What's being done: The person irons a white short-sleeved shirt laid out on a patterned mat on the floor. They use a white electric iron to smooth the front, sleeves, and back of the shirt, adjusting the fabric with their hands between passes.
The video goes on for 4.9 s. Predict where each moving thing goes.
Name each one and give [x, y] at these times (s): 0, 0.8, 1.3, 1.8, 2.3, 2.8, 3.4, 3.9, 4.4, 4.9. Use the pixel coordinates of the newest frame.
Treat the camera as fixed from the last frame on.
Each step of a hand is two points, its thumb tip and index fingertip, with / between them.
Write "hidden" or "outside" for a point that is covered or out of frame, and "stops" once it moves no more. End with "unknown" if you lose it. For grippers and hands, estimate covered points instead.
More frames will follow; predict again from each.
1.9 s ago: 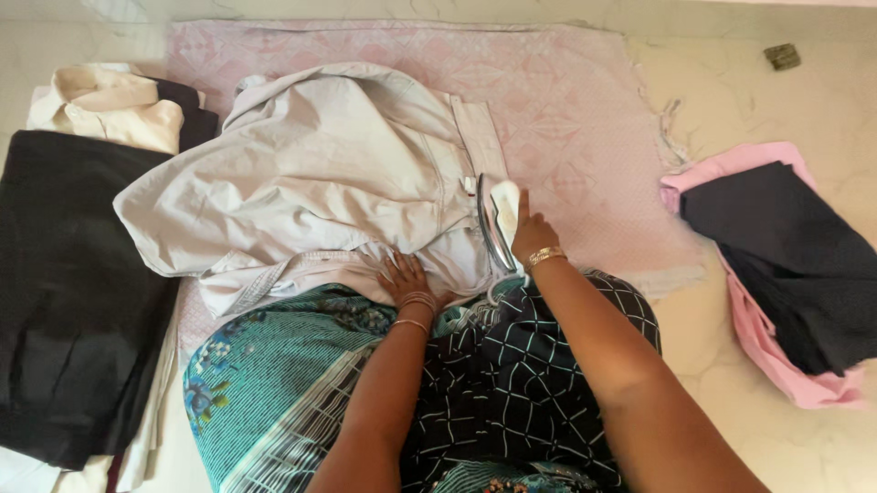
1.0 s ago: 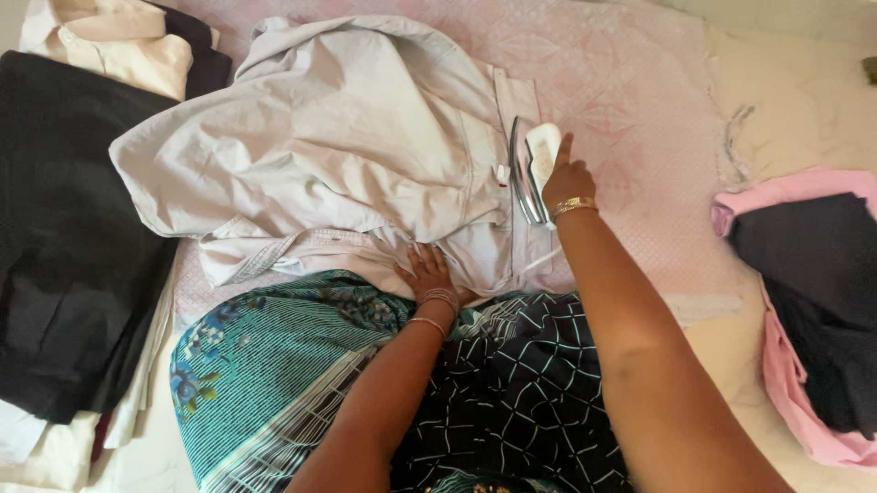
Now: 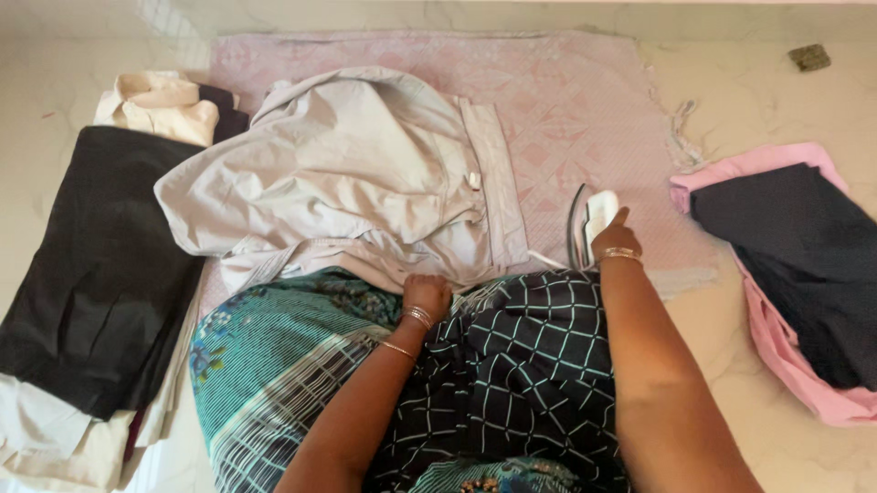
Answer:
white electric iron: [592, 227] [578, 221] [576, 225] [576, 228] [558, 226] [548, 228] [549, 224] [451, 227] [426, 170] [441, 207]
white short-sleeved shirt: [349, 181] [346, 181] [345, 181] [330, 186] [343, 182] [326, 182] [324, 191] [336, 187] [322, 197] [321, 197]
left hand: [451, 288]/[442, 288] [506, 272]/[504, 258] [506, 254]/[500, 251] [433, 269]/[430, 276] [470, 240]/[458, 230] [424, 236]/[421, 232] [440, 303]/[439, 279] [451, 308]/[455, 283] [447, 313]/[447, 300] [445, 310]/[444, 300]
right hand: [604, 237]/[632, 206] [585, 232]/[617, 202] [586, 236]/[615, 205] [586, 242]/[616, 207] [573, 236]/[592, 205] [563, 239]/[582, 204] [555, 234]/[574, 189] [464, 231]/[470, 185] [433, 172]/[438, 130] [450, 210]/[451, 167]

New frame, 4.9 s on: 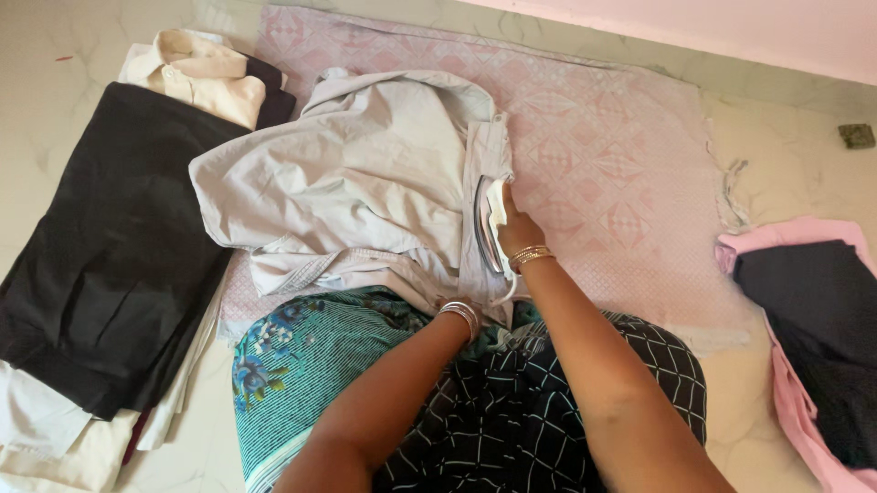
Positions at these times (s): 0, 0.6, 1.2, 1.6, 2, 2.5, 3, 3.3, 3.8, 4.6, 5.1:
white electric iron: [492, 222] [488, 186] [489, 220] [495, 254] [486, 208] [487, 239] [485, 201] [488, 182] [494, 270] [492, 202] [490, 266]
left hand: [475, 328]/[473, 316] [485, 331]/[473, 310] [487, 321]/[479, 306] [483, 264]/[475, 233] [448, 214]/[433, 196] [438, 197]/[425, 186] [444, 206]/[430, 193] [441, 208]/[427, 197] [441, 208]/[426, 195] [442, 213]/[429, 203] [445, 218]/[431, 204]
right hand: [501, 227]/[510, 182] [495, 190]/[508, 148] [498, 225]/[514, 181] [503, 263]/[520, 221] [494, 210]/[511, 171] [495, 246]/[513, 202] [494, 201]/[512, 164] [497, 184]/[514, 143] [501, 277]/[520, 234] [499, 201]/[517, 161] [498, 273]/[518, 233]

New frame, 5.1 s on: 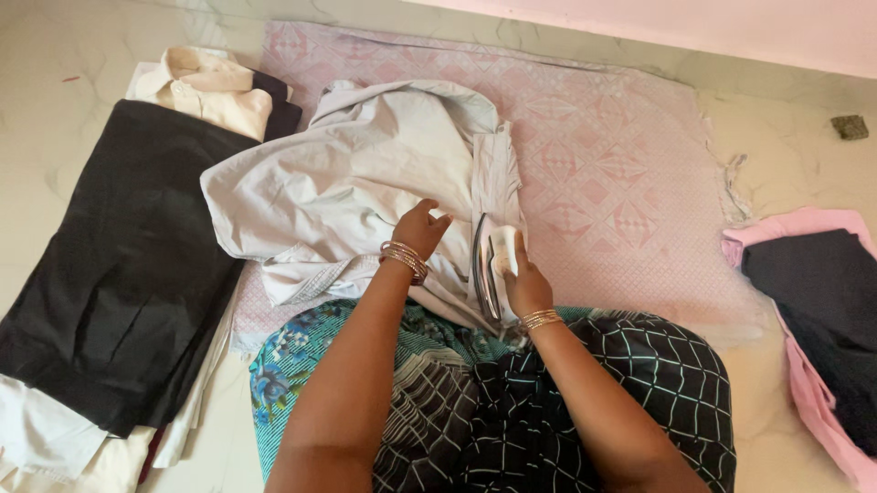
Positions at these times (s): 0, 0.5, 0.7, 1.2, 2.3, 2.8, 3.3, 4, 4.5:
white electric iron: [495, 264] [509, 194] [502, 223] [485, 207] [483, 211] [484, 214] [632, 238] [863, 356] [709, 240]
left hand: [450, 217]/[434, 205] [451, 217]/[437, 205] [451, 216]/[436, 204] [454, 218]/[440, 205] [456, 224]/[442, 209] [451, 224]/[437, 214] [453, 255]/[437, 240] [518, 318]/[489, 263] [515, 317]/[489, 260]
right hand: [503, 271]/[522, 230] [518, 197]/[541, 160] [509, 224]/[531, 183] [494, 213]/[510, 172] [493, 215]/[508, 176] [494, 215]/[509, 176] [634, 251]/[655, 240] [792, 336]/[824, 333] [699, 264]/[720, 251]

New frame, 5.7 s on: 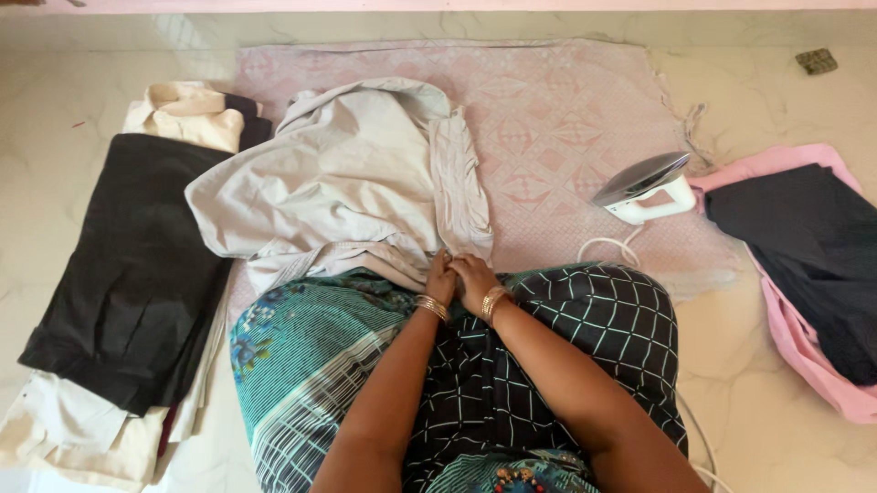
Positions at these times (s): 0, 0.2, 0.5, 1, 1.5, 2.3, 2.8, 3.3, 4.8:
white short-sleeved shirt: [349, 185] [347, 182] [350, 181] [358, 181] [371, 184] [341, 213] [457, 219] [457, 87] [493, 123]
left hand: [457, 262]/[447, 240] [459, 261]/[451, 239] [458, 267]/[446, 257] [461, 287]/[448, 274] [466, 304]/[458, 295] [405, 265]/[417, 241] [397, 184]/[398, 172] [352, 92]/[333, 51] [352, 125]/[344, 142]
right hand: [457, 282]/[449, 263] [453, 281]/[454, 258] [483, 258]/[482, 261] [497, 263]/[504, 252] [520, 219]/[521, 226] [480, 279]/[465, 277] [646, 176]/[652, 166] [778, 57]/[784, 60] [682, 115]/[692, 121]

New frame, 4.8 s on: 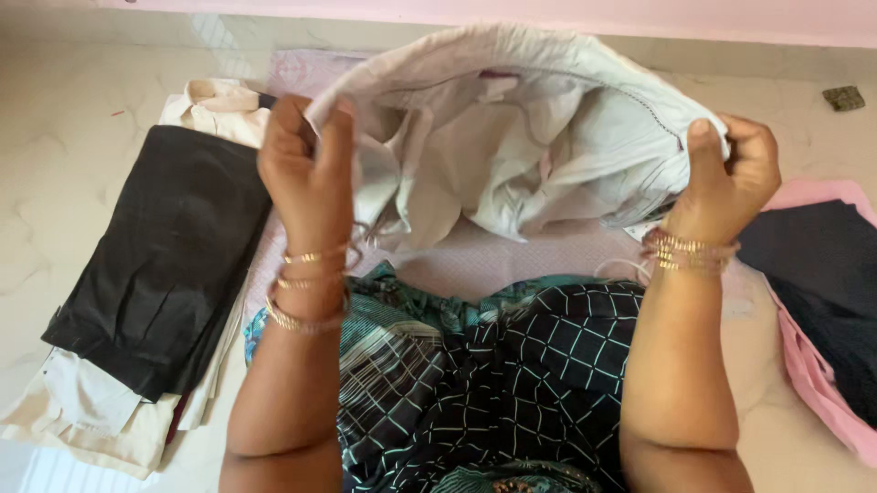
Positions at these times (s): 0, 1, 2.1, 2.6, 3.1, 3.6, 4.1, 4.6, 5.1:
white short-sleeved shirt: [500, 137] [443, 206] [453, 207] [453, 205] [452, 207] [456, 209] [459, 206] [459, 213] [448, 224]
left hand: [353, 126]/[344, 142] [442, 266]/[432, 239] [462, 269]/[457, 273] [462, 270]/[458, 272] [457, 276]/[456, 275] [460, 281]/[458, 282] [462, 282]/[459, 282] [476, 293]/[468, 286] [487, 295]/[459, 258]
right hand: [683, 133]/[693, 140] [471, 265]/[472, 261] [473, 274]/[473, 269] [470, 276]/[470, 271] [472, 279]/[468, 275] [471, 286]/[472, 283] [467, 284]/[468, 280] [520, 252]/[532, 242] [532, 250]/[529, 227]

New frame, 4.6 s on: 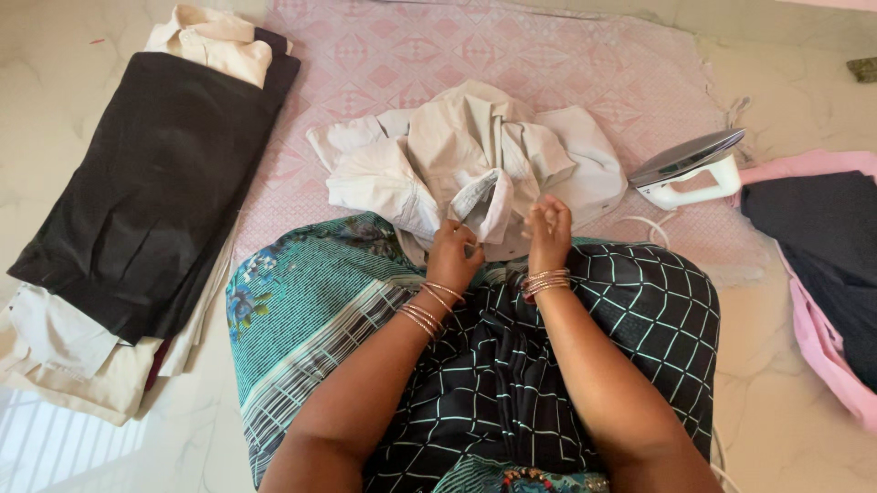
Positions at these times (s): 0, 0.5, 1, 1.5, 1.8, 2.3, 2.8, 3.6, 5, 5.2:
white short-sleeved shirt: [469, 164] [465, 171] [538, 151] [483, 183] [491, 188] [487, 201] [473, 195] [465, 191] [472, 188] [477, 189]
left hand: [481, 251]/[473, 243] [497, 251]/[473, 209] [479, 229]/[476, 247] [490, 251]/[478, 246] [447, 218]/[438, 214] [495, 301]/[485, 282] [465, 242]/[447, 225] [466, 243]/[455, 229] [456, 257]/[450, 254] [459, 258]/[451, 255]
right hand: [527, 211]/[539, 202] [555, 203]/[554, 178] outside [498, 236]/[520, 193] [546, 212]/[559, 184] [559, 231]/[542, 212] [499, 221]/[495, 202] [512, 200]/[510, 186] [457, 235]/[452, 211] [471, 242]/[472, 217]

